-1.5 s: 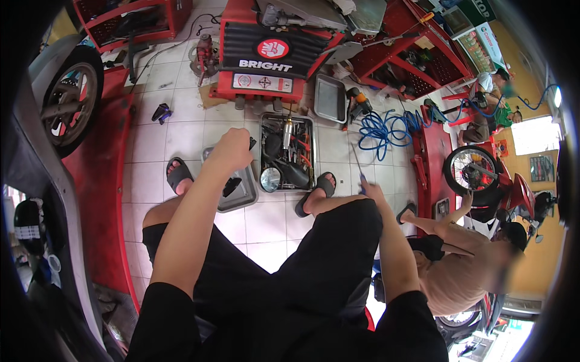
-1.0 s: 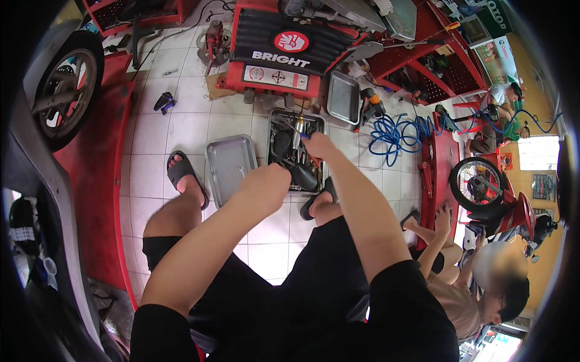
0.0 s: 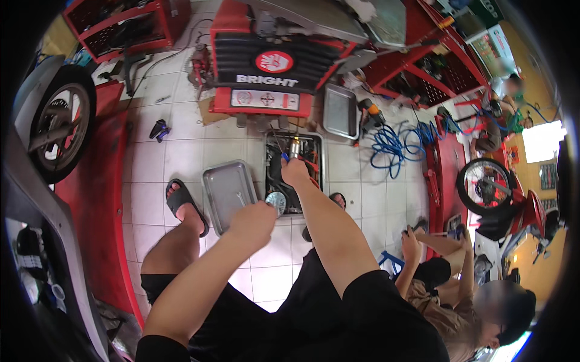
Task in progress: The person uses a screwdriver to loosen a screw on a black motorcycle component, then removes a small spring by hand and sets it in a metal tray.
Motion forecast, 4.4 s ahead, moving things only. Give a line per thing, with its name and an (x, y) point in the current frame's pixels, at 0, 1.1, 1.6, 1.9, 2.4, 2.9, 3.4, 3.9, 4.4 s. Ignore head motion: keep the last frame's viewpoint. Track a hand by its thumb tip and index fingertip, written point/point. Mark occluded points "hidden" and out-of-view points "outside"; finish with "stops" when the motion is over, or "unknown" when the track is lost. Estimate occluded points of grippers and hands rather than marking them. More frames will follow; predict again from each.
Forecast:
long blue-handled screwdriver: (285, 156) hidden (284, 151) (283, 150) (279, 157) (275, 159) (275, 160) (274, 162) hidden
black motorcycle mirror with bracket: hidden (232, 251) (235, 237) (231, 235) (231, 244) (233, 250) (231, 248) (229, 249) (231, 234)
left hand: (260, 229)/(265, 218) (253, 223)/(257, 217) (247, 223)/(256, 200) (244, 221)/(254, 198) (253, 220)/(258, 206) (251, 221)/(256, 213) (251, 226)/(256, 208) (251, 226)/(255, 208) (247, 217)/(256, 195)
right hand: (283, 159)/(291, 165) (287, 170)/(287, 172) (283, 161)/(284, 162) (282, 159)/(283, 161) (274, 167)/(276, 171) (275, 162)/(279, 168) (273, 163)/(277, 170) (273, 165)/(278, 172) (271, 173)/(272, 171)

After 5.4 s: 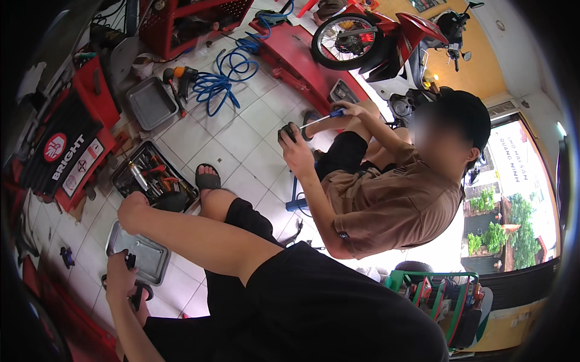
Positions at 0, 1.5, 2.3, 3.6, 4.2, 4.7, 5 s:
black motorcycle mirror with bracket: (136, 291) (148, 260) (141, 292) (137, 287) stops
left hand: (134, 271)/(124, 251) (145, 273)/(144, 266) (138, 271)/(133, 254) (137, 272)/(129, 252) stops
right hand: (137, 228)/(134, 220) (115, 206)/(124, 201) (122, 207)/(123, 204) (133, 228)/(131, 223) unknown

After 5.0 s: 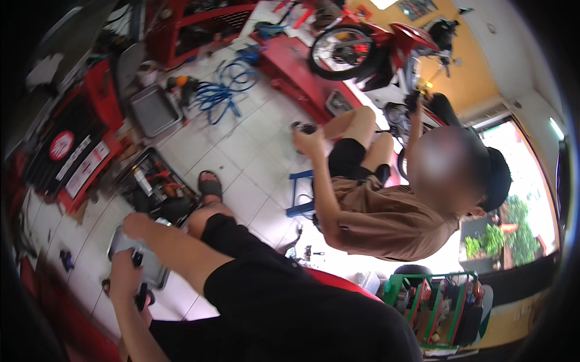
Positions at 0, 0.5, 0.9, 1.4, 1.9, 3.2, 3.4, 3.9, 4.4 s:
long blue-handled screwdriver: hidden (125, 217) (126, 200) (113, 209) (119, 194) (145, 227) (140, 236) (124, 212) (107, 170)
black motorcycle mirror with bracket: (141, 291) (147, 270) (153, 253) (148, 258) (140, 297) hidden hidden hidden (151, 293)
left hand: (140, 269)/(133, 251) (144, 269)/(142, 263) (148, 267)/(147, 262) (145, 270)/(142, 263) (136, 270)/(132, 256) (139, 275)/(140, 269) (144, 272)/(145, 266) stops
right hand: (131, 233)/(133, 231) (125, 217)/(134, 221) (125, 202)/(133, 209) (114, 212)/(122, 213) (124, 192)/(130, 196) (149, 233)/(161, 226) (140, 239)/(150, 232) (123, 205)/(132, 210) (120, 170)/(119, 182)

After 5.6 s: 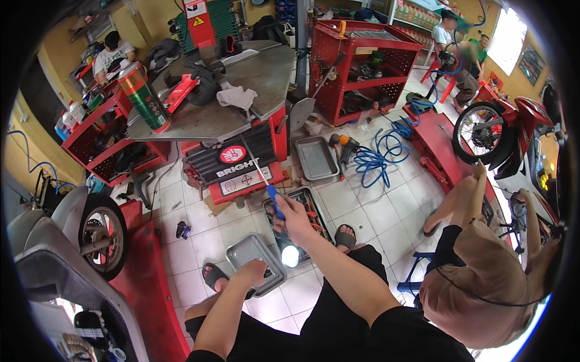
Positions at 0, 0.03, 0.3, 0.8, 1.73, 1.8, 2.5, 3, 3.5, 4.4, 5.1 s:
long blue-handled screwdriver: (269, 186) (269, 186) (272, 186) (267, 192) (267, 201) (261, 209) (248, 224) (265, 196) (266, 195) (267, 213) (279, 214)
black motorcycle mirror with bracket: (251, 291) (251, 291) (252, 290) (253, 290) hidden hidden hidden hidden hidden (267, 256) (270, 262)
left hand: (261, 277)/(262, 272) (260, 277)/(262, 273) (261, 277)/(262, 272) (261, 276)/(262, 272) (264, 272)/(266, 268) (263, 272)/(265, 268) (266, 275)/(268, 272) (269, 276)/(269, 271) (267, 275)/(269, 272) (264, 262)/(264, 253) (252, 235)/(256, 230)
right hand: (279, 197)/(276, 203) (278, 197)/(276, 204) (279, 199)/(273, 202) (277, 200)/(268, 204) (272, 213)/(270, 215) (268, 222)/(264, 223) (258, 238)/(251, 226) (268, 216)/(264, 205) (270, 213)/(264, 202) (272, 227)/(268, 218) (268, 230)/(268, 224)

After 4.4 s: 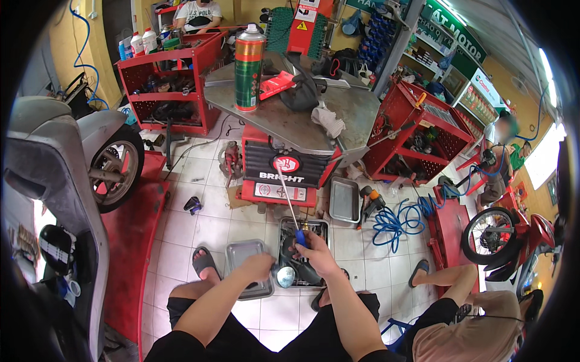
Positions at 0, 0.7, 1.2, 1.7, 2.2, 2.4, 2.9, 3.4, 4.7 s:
long blue-handled screwdriver: (299, 232) (309, 237) (312, 239) (305, 240) (301, 242) (308, 243) (412, 308) (421, 332) (396, 307)
black motorcycle mirror with bracket: (274, 268) (281, 275) (282, 275) (278, 273) (277, 274) (284, 274) (276, 277) (269, 276) hidden
left hand: (268, 272)/(271, 264) (277, 244)/(282, 242) (280, 248)/(286, 247) (278, 249)/(283, 251) (277, 249)/(280, 250) (285, 250)/(287, 252) (284, 253)/(284, 255) (273, 252)/(275, 254) (273, 287)/(271, 284)
right hand: (298, 245)/(297, 236) (294, 246)/(294, 241) (296, 245)/(295, 241) (295, 246)/(295, 242) (291, 247)/(291, 242) (300, 250)/(302, 246) (407, 313)/(409, 308) (412, 338)/(413, 334) (396, 314)/(394, 309)

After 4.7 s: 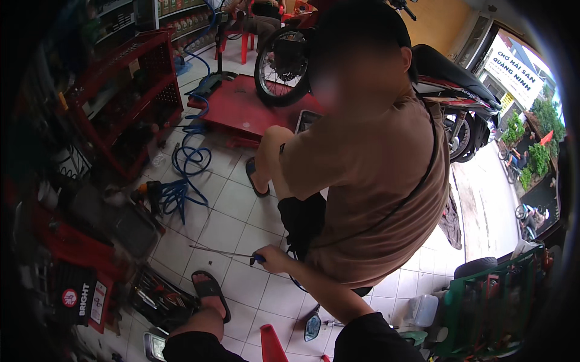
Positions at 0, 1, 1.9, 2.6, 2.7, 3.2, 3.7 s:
long blue-handled screwdriver: (253, 257) (121, 347) (135, 350) (133, 349) (135, 348) (146, 352) (140, 349)
left hand: outside outside/(172, 360) outside outside outside outside outside
right hand: (263, 262)/(254, 262) (145, 353)/(139, 347) (155, 356)/(151, 351) (152, 353)/(148, 349) (151, 351)/(147, 348) (154, 350)/(150, 347) (157, 350)/(152, 347)

